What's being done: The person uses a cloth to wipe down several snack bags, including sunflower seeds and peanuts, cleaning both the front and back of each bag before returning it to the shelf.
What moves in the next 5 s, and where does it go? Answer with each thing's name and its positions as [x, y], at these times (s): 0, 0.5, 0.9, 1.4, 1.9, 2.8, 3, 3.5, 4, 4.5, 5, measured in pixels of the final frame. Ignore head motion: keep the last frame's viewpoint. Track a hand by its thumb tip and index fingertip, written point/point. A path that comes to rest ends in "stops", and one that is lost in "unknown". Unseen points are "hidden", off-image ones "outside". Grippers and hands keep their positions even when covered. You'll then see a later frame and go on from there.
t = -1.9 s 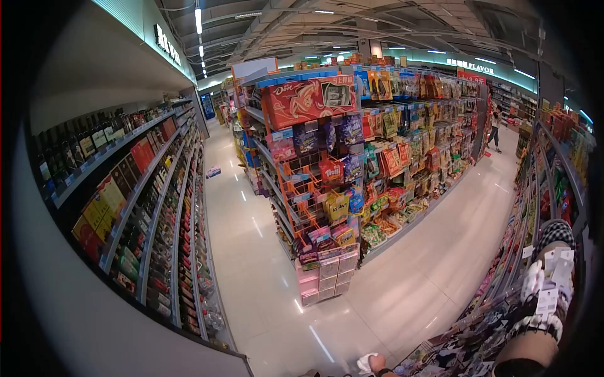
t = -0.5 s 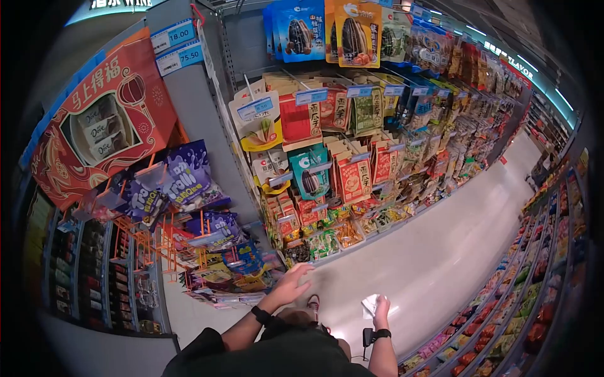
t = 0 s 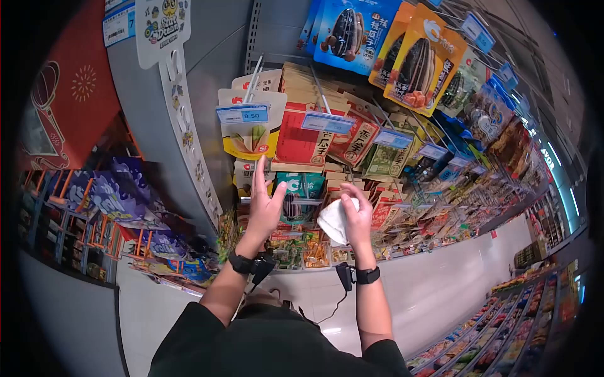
white cloth: [333, 221] [350, 207] [385, 254] [381, 258] [369, 271] [387, 289] [393, 287] [379, 307] [372, 285] [382, 280] [336, 315]
plain red sunflower seed bag: [304, 137] [330, 152] [370, 225] [371, 271] [367, 281] [374, 295] [385, 293] [349, 306] [357, 291] [373, 306] [310, 301]
left hand: [283, 184]/[264, 159] [325, 180]/[319, 171] [364, 247]/[353, 232] [356, 284]/[346, 270] [351, 297]/[329, 273] [348, 312]/[337, 287] [356, 307]/[343, 283] [364, 320]/[334, 279] [341, 315]/[345, 278] [353, 330]/[349, 298] [305, 320]/[314, 291]
right hand: [342, 197]/[342, 188] [342, 177]/[336, 174] [386, 228]/[375, 223] [383, 270]/[386, 256] [367, 286]/[367, 271] [385, 291]/[373, 269] [374, 300]/[372, 269] [387, 337]/[369, 296] [371, 299]/[369, 278] [378, 293]/[381, 270] [350, 325]/[337, 314]

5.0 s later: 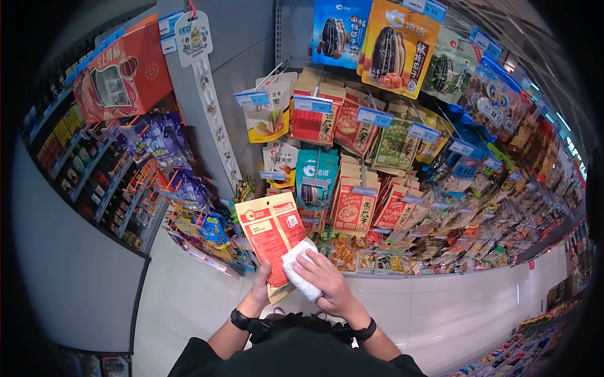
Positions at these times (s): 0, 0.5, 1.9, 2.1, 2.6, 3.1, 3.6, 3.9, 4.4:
white cloth: [300, 268] [312, 265] [319, 269] [314, 256] hidden hidden hidden hidden hidden
plain red sunflower seed bag: [276, 241] [293, 244] [274, 241] [270, 243] [311, 201] [337, 155] [326, 154] [321, 145] [321, 143]
left hand: [272, 263]/[294, 250] [304, 267]/[306, 251] [269, 257]/[271, 243] [266, 258]/[268, 243] [292, 221]/[288, 199] [317, 135]/[309, 116] [325, 129]/[322, 111] [324, 133]/[323, 115] [326, 144]/[325, 121]
right hand: [315, 286]/[298, 263] [322, 284]/[311, 257] [298, 263]/[303, 248] [293, 260]/[301, 243] [317, 230]/[324, 214] [343, 181]/[349, 170] [339, 169]/[344, 154] [331, 160]/[335, 146] [324, 165]/[338, 151]

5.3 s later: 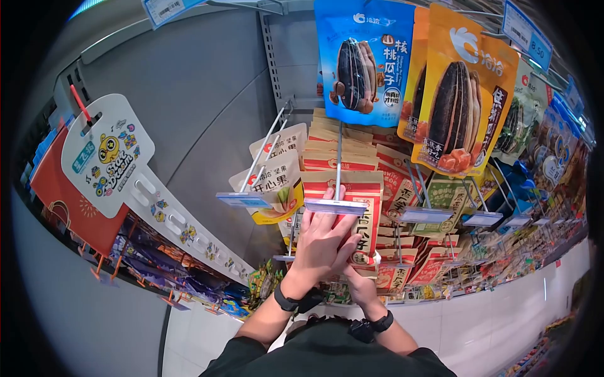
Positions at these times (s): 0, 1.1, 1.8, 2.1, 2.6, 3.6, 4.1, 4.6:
white cloth: hidden [403, 194] [393, 204] [399, 235] [418, 297] [444, 361] outside [437, 374]
plain red sunflower seed bag: [345, 219] [337, 198] stops
red illustrated sunflower seed bag: [399, 186] [387, 185] [397, 185] [389, 229] [392, 292] [410, 363] [371, 357] [397, 368]
left hand: [355, 238]/[359, 205] [368, 264]/[380, 251] [348, 288]/[358, 280] [342, 282]/[345, 271] [371, 318]/[375, 293] outside/[410, 374] outside/[371, 376] outside
right hand: [342, 264]/[344, 249] [408, 204]/[414, 187] [395, 213]/[400, 197] [406, 238]/[413, 224] [422, 297]/[426, 283] [437, 372]/[444, 358] outside outside/[422, 371]

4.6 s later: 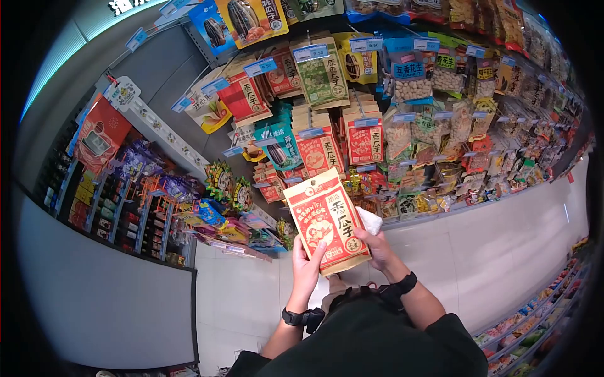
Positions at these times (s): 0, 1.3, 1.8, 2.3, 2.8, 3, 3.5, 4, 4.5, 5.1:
white cloth: [370, 221] [331, 251] [330, 256] [334, 228] [310, 238] [322, 199] [292, 159] hidden hidden hidden
red illustrated sunflower seed bag: [327, 222] [306, 239] [320, 239] [340, 249] [292, 220] [288, 210] [275, 167] [268, 120] [290, 93] [288, 86]
left hand: [322, 242]/[313, 231] [278, 252]/[312, 233] [297, 245]/[321, 231] [325, 251]/[342, 243] [270, 231]/[301, 218] [262, 226]/[292, 212] [260, 178]/[288, 168] [266, 126]/[262, 119] [275, 98]/[264, 87] [276, 92]/[268, 76]
right hand: [355, 229]/[349, 218] [337, 264]/[327, 244] [337, 267]/[326, 245] [343, 245]/[334, 217] [321, 251]/[303, 237] [323, 211]/[317, 189] [296, 171]/[289, 151] [284, 171]/[294, 144] [318, 130]/[327, 120] [320, 131]/[315, 119]

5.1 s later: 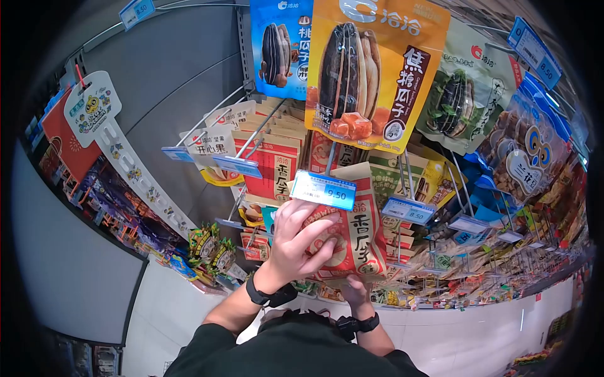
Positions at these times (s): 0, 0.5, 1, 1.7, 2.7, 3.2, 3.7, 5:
white cloth: hidden hidden [359, 220] [394, 234] [386, 268] [386, 297] [347, 287] [367, 299]
red illustrated sunflower seed bag: [346, 224] [337, 206] [336, 183] [331, 171] stops
green sunflower seed bag: [394, 185] [394, 185] [394, 185] [394, 185] [386, 218] [384, 250] [355, 273] [329, 265]
left hand: [329, 240]/[332, 217] [338, 224]/[341, 201] [351, 230]/[357, 204] [351, 231]/[351, 205] [371, 240]/[367, 223] [363, 269]/[363, 252] [329, 282]/[335, 275] [305, 272]/[314, 261]
right hand: [350, 281]/[349, 252] [336, 252]/[342, 235] [348, 219]/[346, 213] [392, 230]/[397, 223] [389, 269]/[393, 257] [390, 302]/[394, 284] [345, 306]/[341, 285] [364, 306]/[372, 288]

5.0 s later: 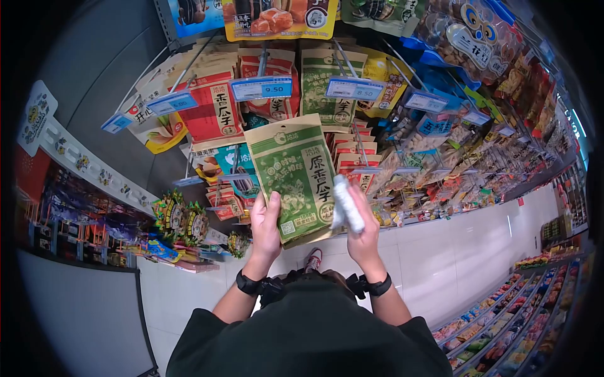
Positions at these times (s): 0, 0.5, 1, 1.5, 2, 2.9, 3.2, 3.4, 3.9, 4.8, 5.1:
white cloth: [346, 205] [368, 217] [366, 220] [320, 230] [308, 235] [314, 234] hidden hidden hidden hidden [347, 190]
green sunflower seed bag: [294, 179] [322, 191] [321, 181] [299, 190] [320, 200] [290, 203] [330, 191] [349, 178] [377, 146] [351, 100] [347, 95]
left hand: [272, 194]/[278, 182] [291, 201]/[296, 191] [340, 235]/[291, 177] [270, 209]/[316, 197] [288, 221]/[327, 212] [284, 211]/[293, 183] [343, 229]/[307, 175] [355, 221]/[320, 169] [345, 132]/[320, 94] [359, 141]/[342, 105] [365, 146]/[358, 113]
right hand: [346, 214]/[347, 190] [357, 217]/[355, 202] [345, 227]/[369, 198] [315, 252]/[312, 232] [306, 262]/[295, 244] [303, 257]/[308, 221] [309, 248]/[328, 214] [336, 229]/[346, 210] [380, 200]/[378, 172] [348, 155]/[350, 142] [345, 172]/[344, 162]

